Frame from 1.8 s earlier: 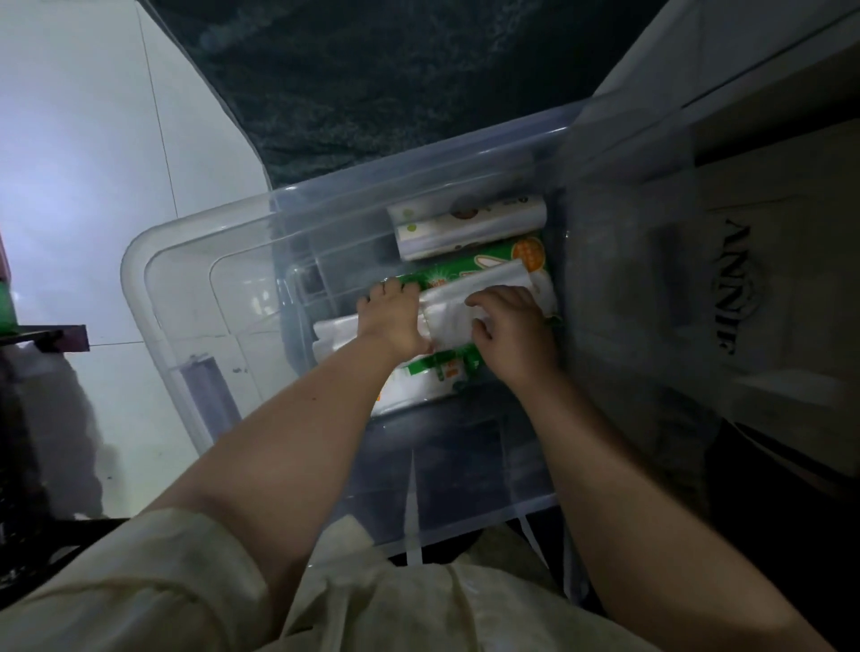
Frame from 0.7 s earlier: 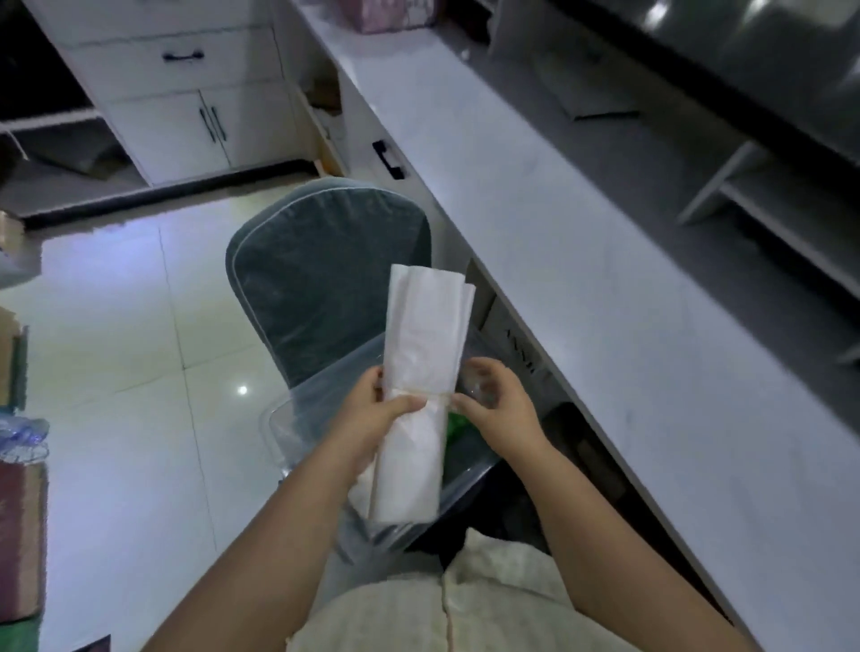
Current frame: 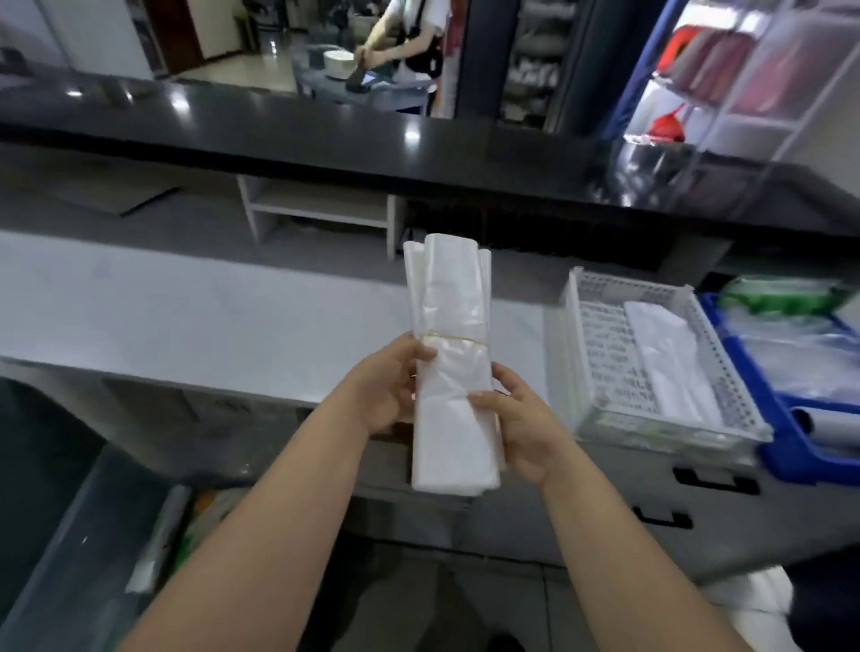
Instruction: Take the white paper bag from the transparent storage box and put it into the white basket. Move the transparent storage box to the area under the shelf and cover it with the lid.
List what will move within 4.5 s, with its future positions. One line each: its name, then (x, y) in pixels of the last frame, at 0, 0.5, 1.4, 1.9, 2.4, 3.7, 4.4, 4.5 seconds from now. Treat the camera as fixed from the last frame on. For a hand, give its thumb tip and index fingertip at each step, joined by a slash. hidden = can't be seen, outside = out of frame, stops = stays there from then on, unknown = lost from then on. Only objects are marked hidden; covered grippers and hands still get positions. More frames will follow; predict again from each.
bundle of white bags: (451, 363) (677, 325) (624, 354) stops
transparent storage box: (155, 544) (155, 544) (155, 544) (155, 544) (155, 544) (162, 591) outside outside
left hand: (436, 357)/(447, 344) (656, 321)/(655, 318) (568, 325)/(558, 305) (382, 402)/(370, 364) outside/(136, 599) outside/(20, 632) outside outside
right hand: (466, 401)/(469, 369) (682, 347)/(681, 329) (604, 329)/(597, 304) (461, 389)/(439, 368) (203, 645)/(185, 597) outside/(259, 632) outside outside

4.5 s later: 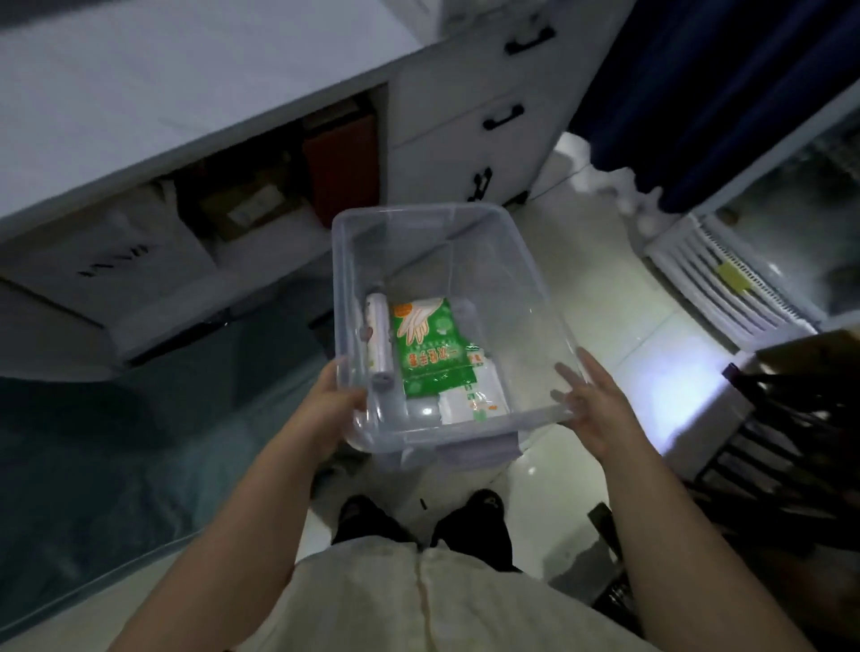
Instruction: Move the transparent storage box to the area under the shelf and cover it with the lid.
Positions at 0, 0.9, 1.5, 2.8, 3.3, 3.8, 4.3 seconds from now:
transparent storage box: (446, 333) (843, 15) outside outside outside outside outside
left hand: (368, 406)/(364, 362) outside outside outside outside outside outside
right hand: (565, 394)/(573, 351) outside outside outside outside outside outside

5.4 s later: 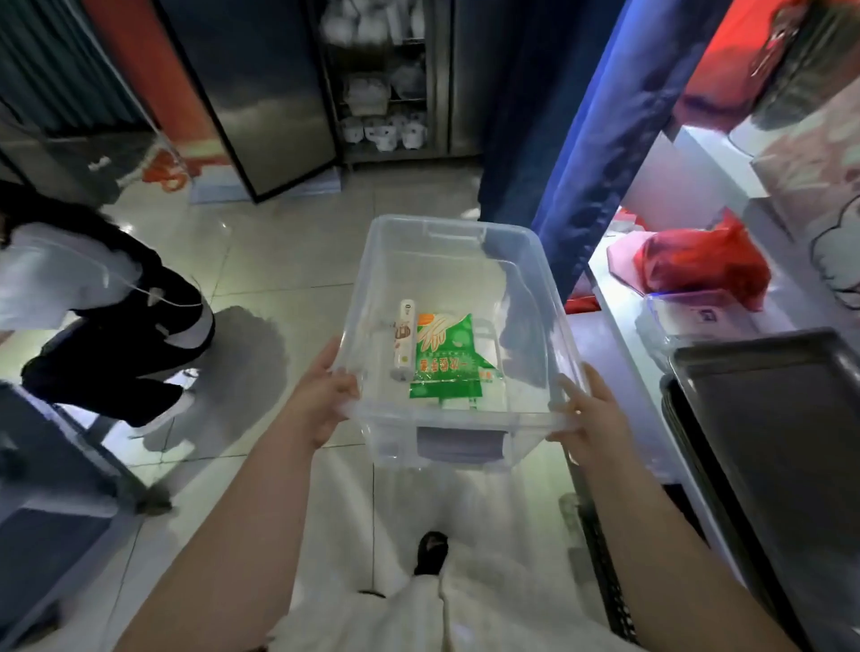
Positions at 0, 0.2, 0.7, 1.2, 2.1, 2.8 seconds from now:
transparent storage box: (454, 339) (454, 296) (456, 318) (528, 345) (582, 348) (590, 340)
left hand: (355, 391)/(358, 335) (361, 332)/(370, 282) (379, 301)/(411, 275) (457, 308)/(494, 290) (539, 302)/(548, 305) (549, 312)/(561, 306)
right hand: (554, 387)/(565, 362) (539, 342)/(554, 327) (481, 396)/(499, 396) (508, 433)/(543, 430) (552, 403)/(588, 419) (557, 437)/(563, 442)

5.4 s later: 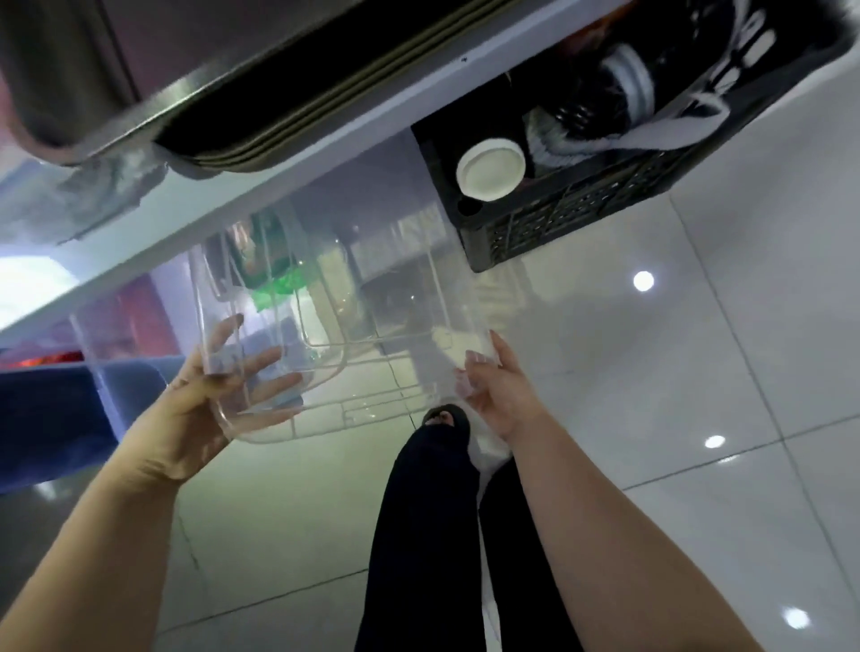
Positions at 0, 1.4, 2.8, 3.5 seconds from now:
transparent box lid: (343, 296) (203, 333) (192, 322) (187, 321)
left hand: (235, 370)/(249, 323) (140, 466)/(144, 456) (215, 426)/(184, 381) (209, 422)/(189, 395)
right hand: (459, 367)/(479, 330) (335, 343)/(334, 319) (255, 399)/(229, 360) (255, 401)/(237, 367)

